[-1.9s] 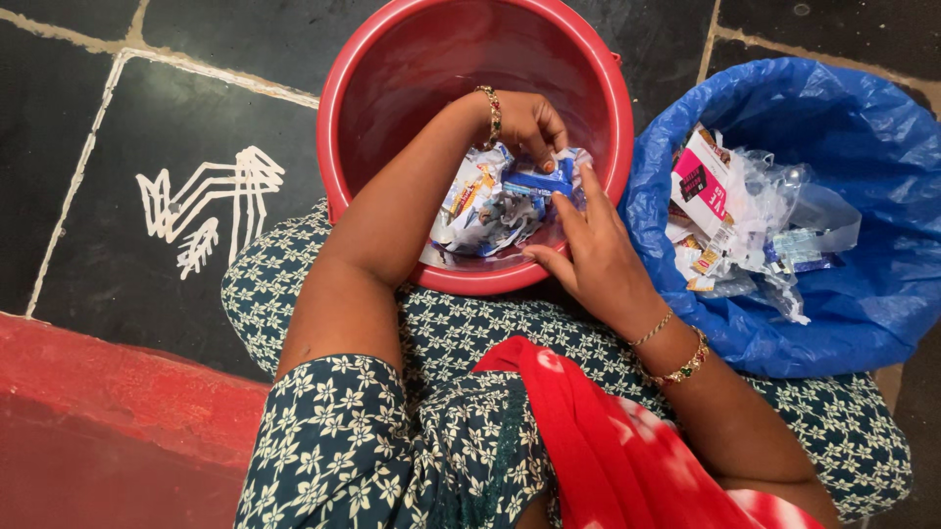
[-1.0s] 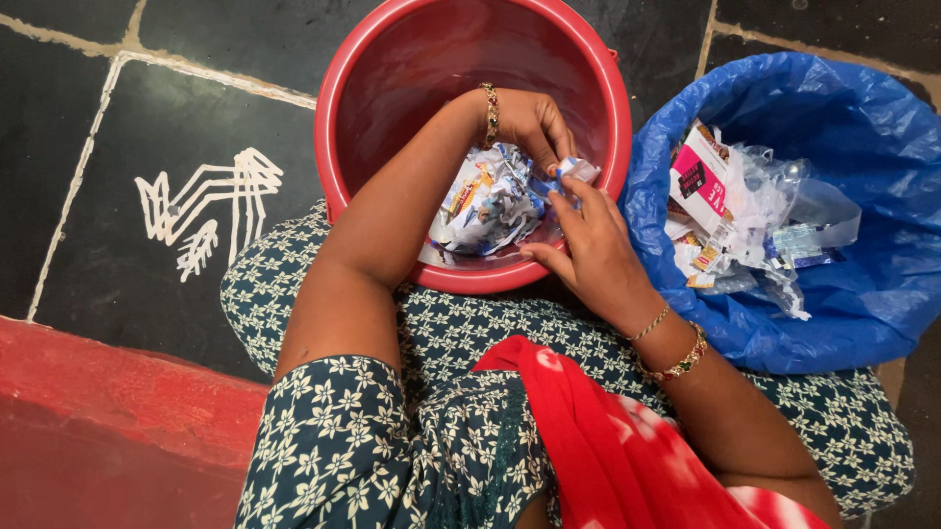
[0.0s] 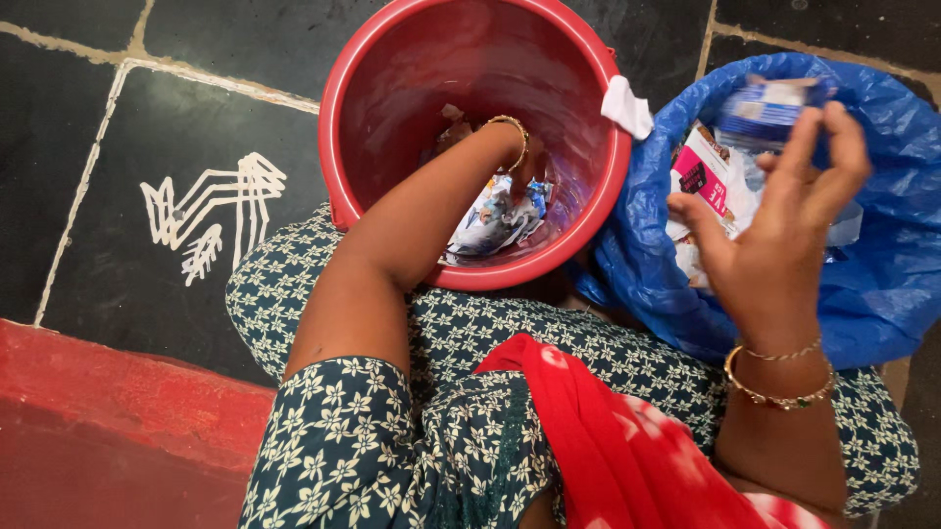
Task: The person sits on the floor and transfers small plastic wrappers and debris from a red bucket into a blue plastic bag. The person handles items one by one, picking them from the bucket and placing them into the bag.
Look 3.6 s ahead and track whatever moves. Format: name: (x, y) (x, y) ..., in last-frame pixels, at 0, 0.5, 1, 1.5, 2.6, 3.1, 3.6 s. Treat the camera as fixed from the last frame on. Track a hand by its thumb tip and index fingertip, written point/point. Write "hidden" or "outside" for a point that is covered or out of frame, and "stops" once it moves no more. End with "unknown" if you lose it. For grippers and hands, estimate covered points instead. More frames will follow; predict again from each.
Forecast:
blue and white plastic wrapper: (767, 112) (752, 196) stops
crumpled grey-blue shredded wrapper: hidden hidden hidden hidden (569, 136) (580, 164) (577, 173)
left hand: (511, 202)/(538, 184) (507, 205)/(521, 179) (506, 220)/(535, 153) (495, 232)/(510, 197) (544, 133)/(552, 130) (560, 154)/(576, 150) (575, 159)/(591, 160)
right hand: (676, 207)/(807, 121) (563, 270)/(582, 208) (531, 289)/(530, 252) (527, 291)/(528, 255) (526, 289)/(542, 229) (529, 273)/(565, 187) (534, 268)/(569, 182)

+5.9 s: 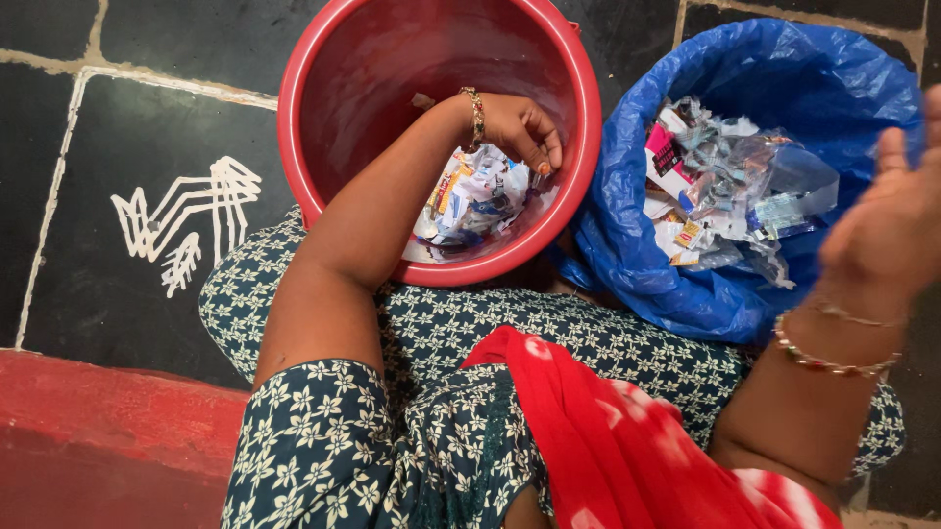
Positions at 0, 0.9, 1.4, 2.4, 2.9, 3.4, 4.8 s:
torn white paper scrap: hidden hidden hidden (522, 143) (531, 158) (529, 166) (744, 156)
left hand: (543, 172)/(555, 167) (468, 159)/(465, 145) (444, 176)/(438, 165) (514, 144)/(541, 135) (525, 163)/(554, 156) (519, 159)/(549, 151) (458, 156)/(453, 139)
right hand: outside (521, 274)/(504, 239) (518, 275)/(500, 240) (511, 283)/(522, 208) (510, 284)/(533, 190) (509, 280)/(532, 189) (510, 271)/(496, 239)

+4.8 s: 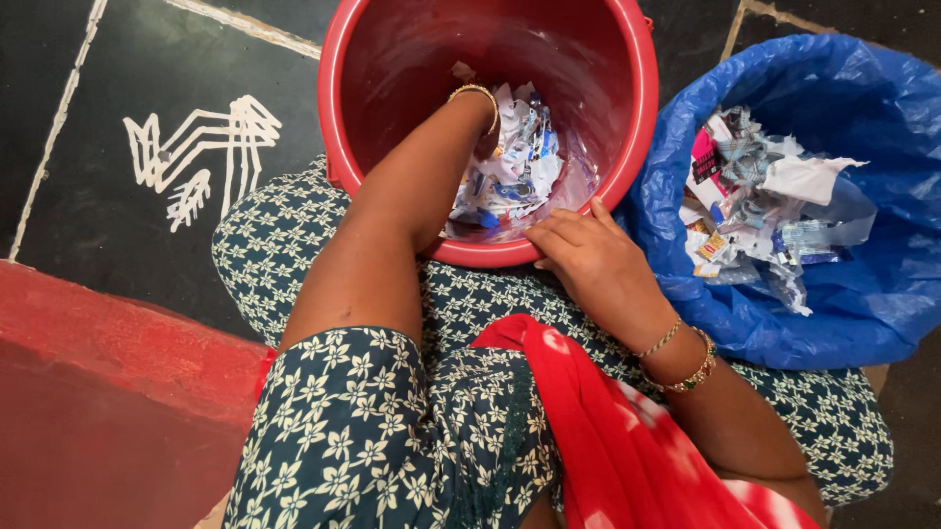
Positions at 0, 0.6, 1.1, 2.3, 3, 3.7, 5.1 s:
white wrapper with yellow and red print: hidden (504, 149) (553, 139) (695, 78) (739, 273) stops
plain white paper piece: hidden hidden hidden hidden hidden (516, 167) (555, 151)
left hand: (490, 138)/(487, 120) (515, 131)/(506, 122) (575, 98)/(567, 114) (585, 139)/(592, 144) (545, 163)/(552, 158) (529, 155)/(523, 152) (600, 108)/(569, 121)
right hand: (540, 266)/(530, 232) (533, 278)/(549, 226) (529, 281)/(567, 201) (636, 224)/(746, 119) (540, 278)/(552, 240) (543, 274)/(557, 238) (539, 277)/(580, 193)

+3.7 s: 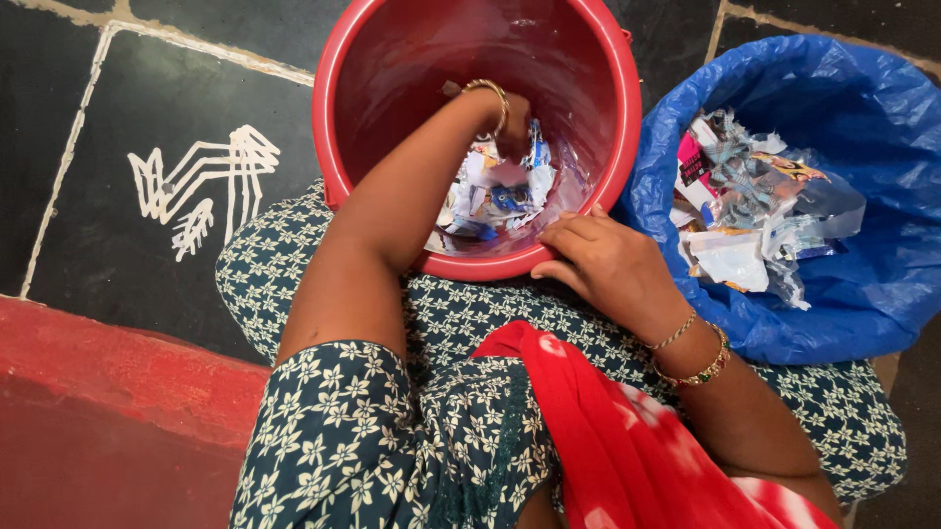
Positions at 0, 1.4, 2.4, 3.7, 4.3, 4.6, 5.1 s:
plain white paper piece: (507, 173) (540, 154) (870, 124) hidden hidden hidden hidden
left hand: (519, 160)/(513, 158) (583, 111)/(554, 125) (579, 151)/(582, 162) (502, 224)/(487, 215) (526, 192)/(506, 188) (565, 102)/(535, 130) (571, 79)/(547, 115)
right hand: (535, 275)/(546, 239) (531, 278)/(566, 194) (617, 240)/(679, 163) (534, 289)/(533, 253) (536, 291)/(535, 254) (533, 288)/(542, 237) (533, 293)/(559, 208)

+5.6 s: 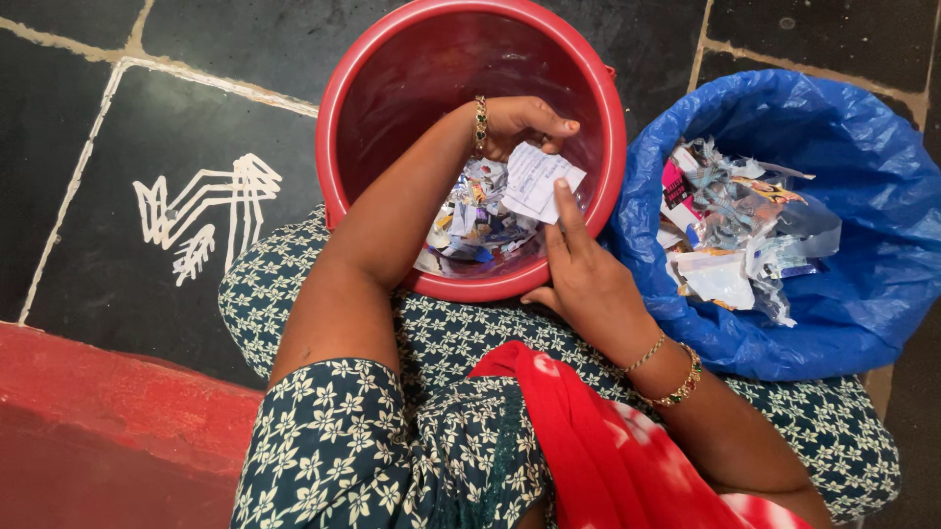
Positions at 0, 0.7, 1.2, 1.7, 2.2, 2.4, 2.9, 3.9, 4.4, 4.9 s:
white paper receipt with writing: (541, 182) (786, 151) (762, 262) stops
narrow white paper strip: hidden hidden hidden hidden hidden hidden hidden (543, 176) (552, 187) (709, 130)
left hand: (571, 124)/(547, 148) (567, 177)/(576, 187) (566, 183)/(570, 189) (500, 223)/(496, 218) (498, 227)/(489, 224) (498, 227)/(487, 223) (496, 223)/(482, 221) (579, 157)/(558, 178) (582, 169)/(568, 187) (573, 186)/(574, 199)
right hand: (528, 305)/(551, 216) (671, 244)/(782, 167) (527, 307)/(520, 263) (530, 296)/(526, 259) (532, 292)/(528, 256) (535, 292)/(529, 255) (537, 289)/(533, 254) (534, 299)/(553, 217) (535, 302)/(558, 210) (644, 238)/(736, 156)

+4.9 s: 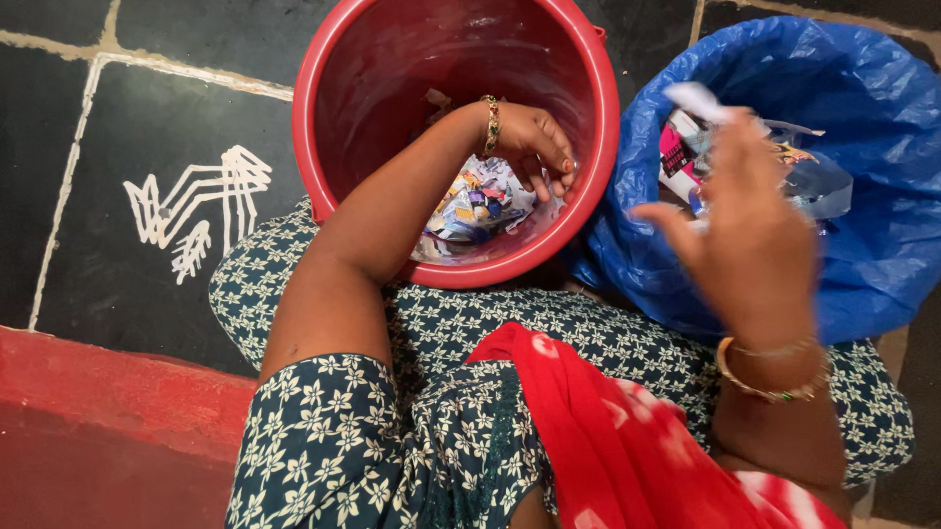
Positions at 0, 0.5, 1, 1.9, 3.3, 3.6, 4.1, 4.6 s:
small dark purple wrapper: hidden hidden hidden hidden (544, 163) (540, 185) (539, 172) (746, 174)
left hand: (563, 167)/(565, 181) (563, 172)/(566, 181) (495, 209)/(491, 200) (485, 216)/(485, 211) (560, 125)/(557, 156) (570, 147)/(568, 177) (561, 156)/(568, 172) (560, 162)/(568, 171)
right hand: (634, 219)/(726, 128) (526, 288)/(516, 246) (529, 282)/(518, 246) (527, 282)/(517, 245) (514, 290)/(537, 196) (512, 292)/(540, 198) (529, 262)/(550, 187) (521, 299)/(514, 239)

